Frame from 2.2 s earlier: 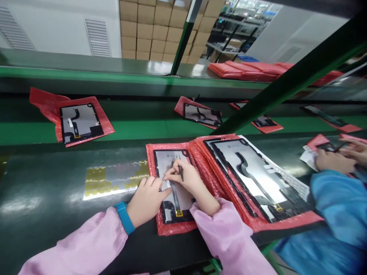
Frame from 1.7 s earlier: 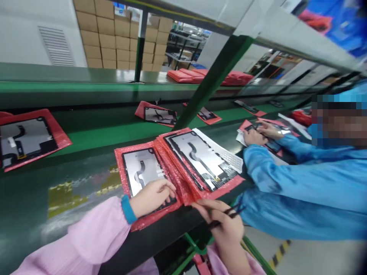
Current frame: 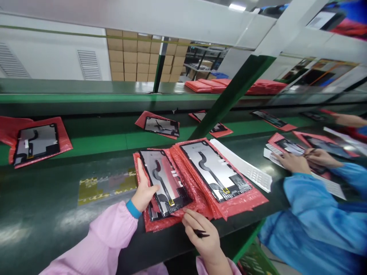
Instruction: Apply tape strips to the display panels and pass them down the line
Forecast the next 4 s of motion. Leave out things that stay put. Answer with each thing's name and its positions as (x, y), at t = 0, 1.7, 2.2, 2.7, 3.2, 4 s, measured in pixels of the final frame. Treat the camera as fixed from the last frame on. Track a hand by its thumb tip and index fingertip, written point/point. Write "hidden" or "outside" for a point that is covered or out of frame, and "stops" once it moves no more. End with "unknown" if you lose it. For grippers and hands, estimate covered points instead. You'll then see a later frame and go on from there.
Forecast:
black tweezers: (200, 233) (182, 235) (189, 188) (166, 174) (161, 169) hidden
display panel on red bubble wrap: (161, 126) (161, 126) (161, 126) (161, 126) (161, 126) (117, 129)
white tape strip: hidden (1, 239) (163, 184) (154, 180) (152, 183) hidden
left hand: (162, 183)/(140, 157) outside (137, 225)/(145, 211) (147, 198)/(153, 193) (154, 199)/(156, 192) (86, 161)/(95, 160)
right hand: (191, 223)/(181, 219) (169, 236)/(172, 237) (161, 186)/(181, 186) (152, 181)/(164, 174) (146, 177)/(160, 168) (116, 140)/(116, 138)

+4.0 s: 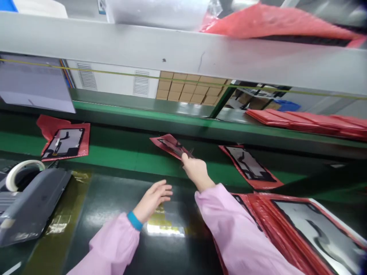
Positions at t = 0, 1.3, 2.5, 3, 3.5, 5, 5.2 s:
black tweezers: hidden (202, 258) outside outside outside (122, 227) (122, 227)
display panel on red bubble wrap: (172, 147) (123, 237) (125, 233) stops
white tape strip: hidden outside outside outside outside (107, 235) (107, 236)
left hand: (167, 185)/(168, 183) outside/(109, 262) outside outside outside (100, 254)/(106, 246) (102, 256)/(107, 249)
right hand: (185, 164)/(183, 161) (186, 239)/(193, 249) outside outside outside (102, 241)/(121, 228) (102, 239)/(120, 229)

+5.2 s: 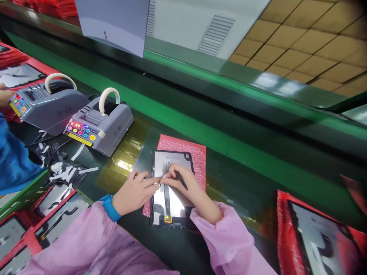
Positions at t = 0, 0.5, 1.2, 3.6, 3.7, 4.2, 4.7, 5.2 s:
black tweezers: (180, 179) (177, 178) (235, 228) hidden hidden outside (263, 235) (266, 238)
display panel on red bubble wrap: outside outside outside outside outside (191, 164) (182, 173) (175, 179)
left hand: (154, 191)/(156, 188) (154, 195)/(162, 189) (170, 222)/(187, 201) (254, 222)/outside (271, 249)/outside (183, 172)/(171, 154) unknown
right hand: (161, 180)/(176, 180) (158, 173)/(172, 174) (224, 216)/(225, 213) outside outside outside/(323, 232) (246, 213)/(244, 219) (247, 214)/(244, 223)

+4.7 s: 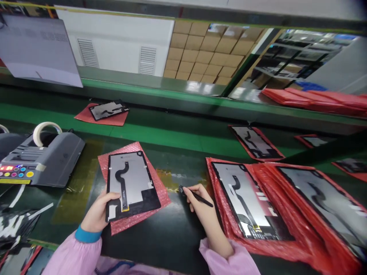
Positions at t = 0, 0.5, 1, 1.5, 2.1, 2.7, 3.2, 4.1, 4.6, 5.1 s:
black tweezers: (198, 198) (200, 199) (198, 197) (198, 199) (158, 220) (154, 220) (155, 221) (138, 178) (127, 173) (167, 173)
display panel on red bubble wrap: (134, 177) (133, 185) stops
white tape strip: (18, 196) (18, 196) (24, 190) (45, 199) (111, 216) (114, 216) (118, 221) (120, 189) (120, 186) hidden
right hand: (184, 187)/(189, 192) (184, 187)/(189, 196) (182, 187)/(188, 194) (182, 186)/(189, 195) (140, 211)/(146, 221) (136, 212)/(143, 221) (137, 213)/(144, 222) (120, 187)/(137, 180) (113, 182)/(126, 176) (156, 169)/(163, 166)

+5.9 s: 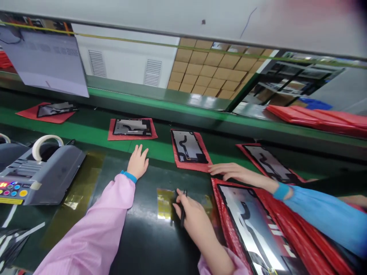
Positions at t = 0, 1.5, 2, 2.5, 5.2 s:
black tweezers: (183, 209) outside hidden outside (190, 238)
display panel on red bubble wrap: hidden outside outside outside (260, 234)
left hand: (147, 160)/(148, 150) outside unknown
right hand: (178, 204)/(174, 202) outside outside outside outside/(215, 258)

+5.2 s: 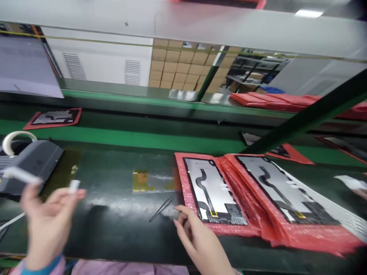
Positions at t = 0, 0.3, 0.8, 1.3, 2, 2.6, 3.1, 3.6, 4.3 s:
white tape strip: hidden (200, 214) (210, 184) (205, 177) hidden hidden hidden hidden hidden
white tape strip: hidden (188, 183) (196, 166) (200, 167) (206, 168) (308, 207) (288, 179) (299, 179) (293, 173)
right hand: (179, 220)/(175, 209) (209, 200)/(201, 188) (207, 179)/(210, 183) (196, 182)/(200, 184) (221, 174)/(221, 170) (327, 199)/(312, 203) (292, 178)/(284, 183) (302, 176)/(294, 182) (296, 184)/(292, 175)

